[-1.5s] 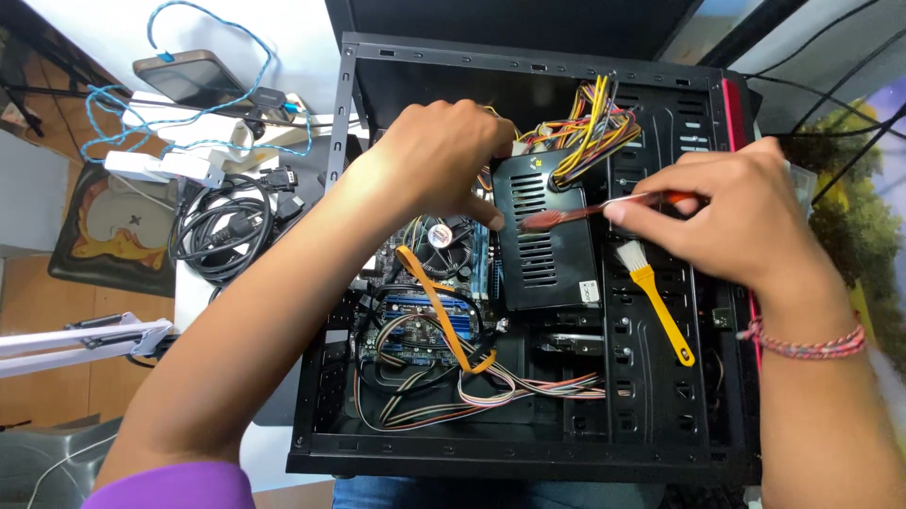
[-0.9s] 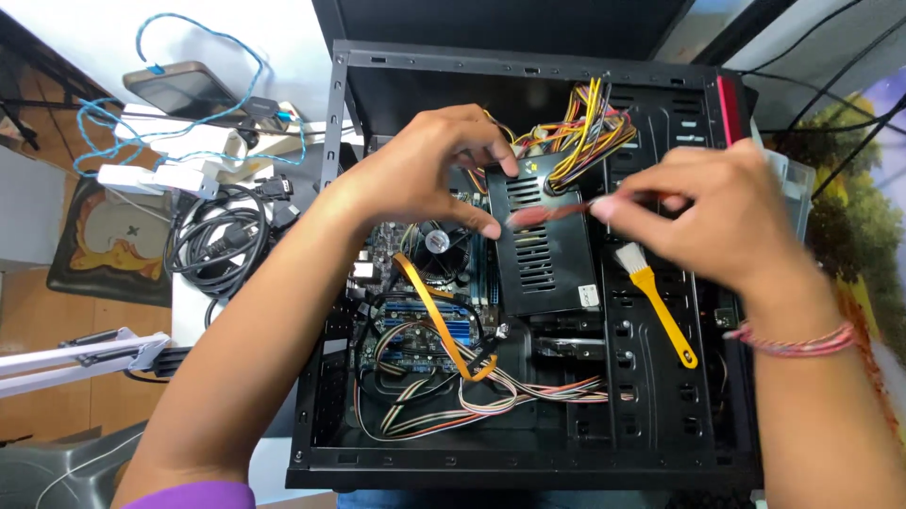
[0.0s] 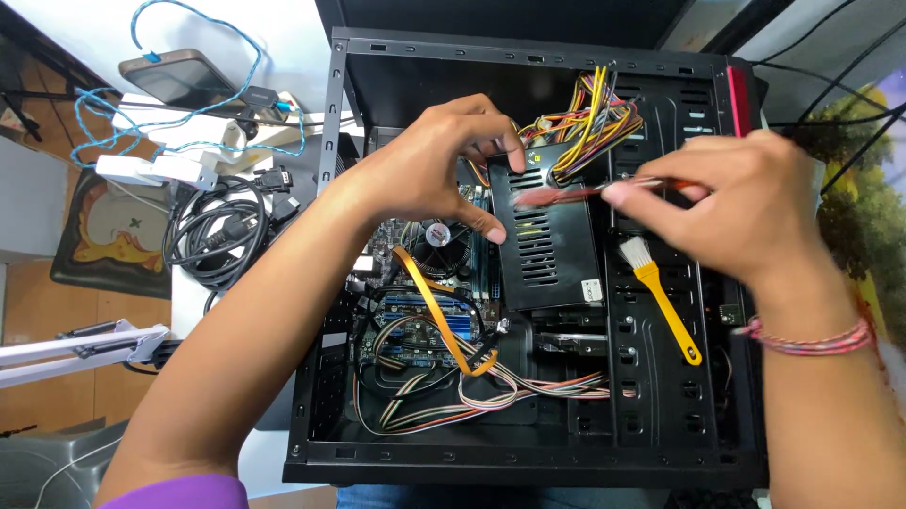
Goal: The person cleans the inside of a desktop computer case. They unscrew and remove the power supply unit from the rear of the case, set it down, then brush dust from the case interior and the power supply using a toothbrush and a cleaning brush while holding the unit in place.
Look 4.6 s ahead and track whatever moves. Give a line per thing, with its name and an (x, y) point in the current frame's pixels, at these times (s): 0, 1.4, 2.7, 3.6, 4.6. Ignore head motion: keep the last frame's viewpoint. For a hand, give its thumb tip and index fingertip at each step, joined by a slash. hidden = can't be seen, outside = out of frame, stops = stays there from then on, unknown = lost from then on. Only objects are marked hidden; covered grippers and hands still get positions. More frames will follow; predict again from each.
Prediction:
red toothbrush: (606, 189) (594, 194) (599, 214) (602, 235) (632, 234)
right hand: (613, 199)/(647, 184) (600, 203)/(634, 196) (612, 226)/(639, 212) (607, 245)/(641, 239) (636, 249)/(664, 235)

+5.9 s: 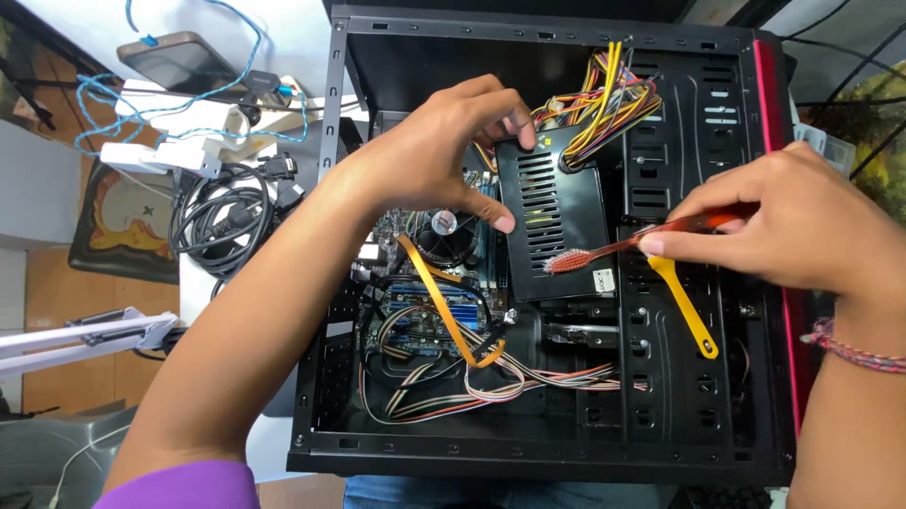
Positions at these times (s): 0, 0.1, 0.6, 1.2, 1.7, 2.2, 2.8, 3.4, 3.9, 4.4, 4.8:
red toothbrush: (644, 238) (628, 247) (645, 245) (653, 188) (683, 183) (745, 181) (739, 137) (699, 131) stops
yellow cleaning brush with white bristles: (679, 296) (679, 296) (679, 296) (679, 296) (679, 296) (679, 296) (679, 296) (684, 285) (669, 256) (631, 197) (570, 242)
left hand: (509, 234)/(525, 140) (509, 235)/(524, 141) (509, 232)/(525, 140) (509, 232)/(526, 141) (510, 229)/(526, 140) (513, 229)/(526, 141) (513, 232)/(515, 163) (515, 228)/(517, 163) (513, 229)/(519, 163) (507, 226)/(519, 153) (509, 227)/(520, 150)
right hand: (641, 255)/(674, 237) (629, 258)/(662, 243) (643, 257)/(665, 238) (642, 208)/(673, 189) (667, 202)/(694, 184) (698, 192)/(721, 184) (703, 163)/(716, 148) (679, 295)/(705, 268) (656, 277)/(691, 263) (601, 211)/(606, 190) (552, 255)/(556, 242)

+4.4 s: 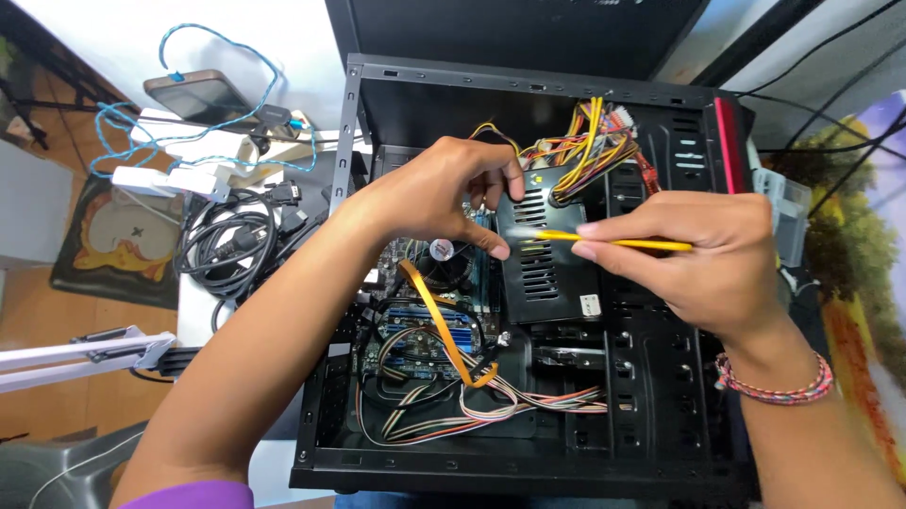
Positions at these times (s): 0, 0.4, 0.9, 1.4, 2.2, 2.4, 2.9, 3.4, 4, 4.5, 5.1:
yellow cleaning brush with white bristles: (612, 240) (559, 279) (571, 289) (572, 282) (568, 289) (574, 275) (580, 271) (572, 272) (574, 283) (582, 271) (572, 259)
right hand: (586, 251)/(591, 232) (543, 290)/(546, 277) (549, 308)/(554, 291) (544, 295)/(553, 281) (540, 303)/(545, 286) (548, 293)/(552, 272) (552, 289)/(562, 272) (553, 296)/(555, 272) (555, 299)/(556, 278) (565, 287)/(566, 268) (561, 268)/(562, 255)

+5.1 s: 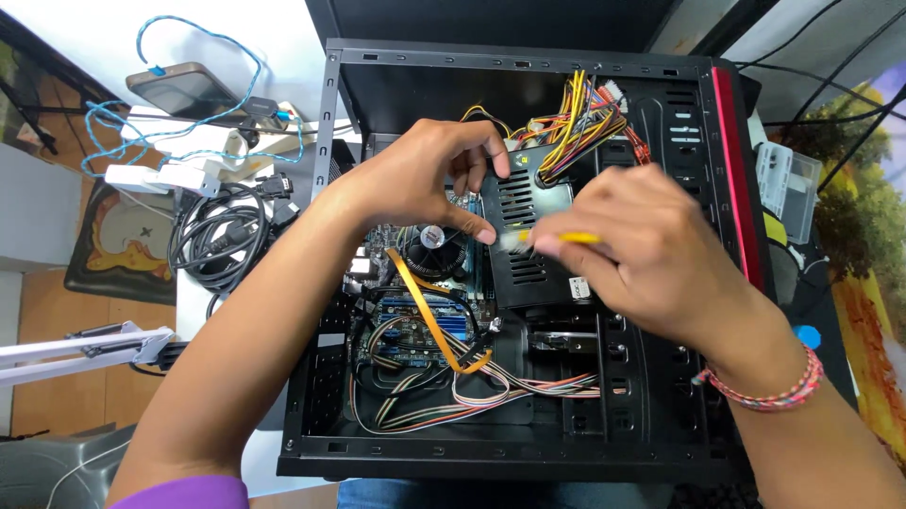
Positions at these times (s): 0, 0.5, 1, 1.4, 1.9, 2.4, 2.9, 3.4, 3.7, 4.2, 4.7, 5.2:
yellow cleaning brush with white bristles: (553, 238) (550, 235) (553, 233) (563, 218) (555, 217) (545, 200) (546, 190) (544, 180) (535, 193) (522, 189) (521, 212) (530, 223)
left hand: (488, 247)/(498, 174) (488, 248)/(499, 171) (486, 249)/(496, 173) (485, 247)/(494, 171) (485, 248)/(494, 171) (485, 247)/(493, 170) (489, 246)/(502, 145) (487, 247)/(503, 144) (489, 247)/(505, 142) (484, 244)/(495, 137) (466, 239)/(492, 143) (461, 234)/(492, 144)
right hand: (545, 249)/(546, 235) (545, 246)/(543, 232) (539, 246)/(542, 230) (542, 232)/(548, 223) (531, 229)/(539, 218) (533, 217)/(534, 203) (536, 208)/(532, 186) (540, 194)/(531, 178) (531, 200)/(525, 179) (510, 208)/(501, 187) (511, 227)/(508, 214) (524, 236)/(515, 225)

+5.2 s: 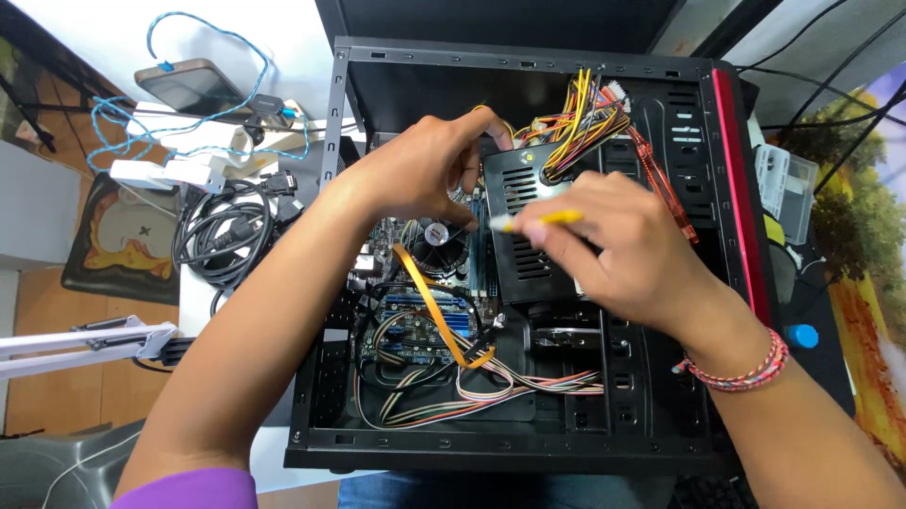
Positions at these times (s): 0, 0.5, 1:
yellow cleaning brush with white bristles: (539, 221) (555, 255) (608, 213)
right hand: (533, 234)/(524, 223) (547, 256)/(552, 261) (593, 217)/(599, 225)

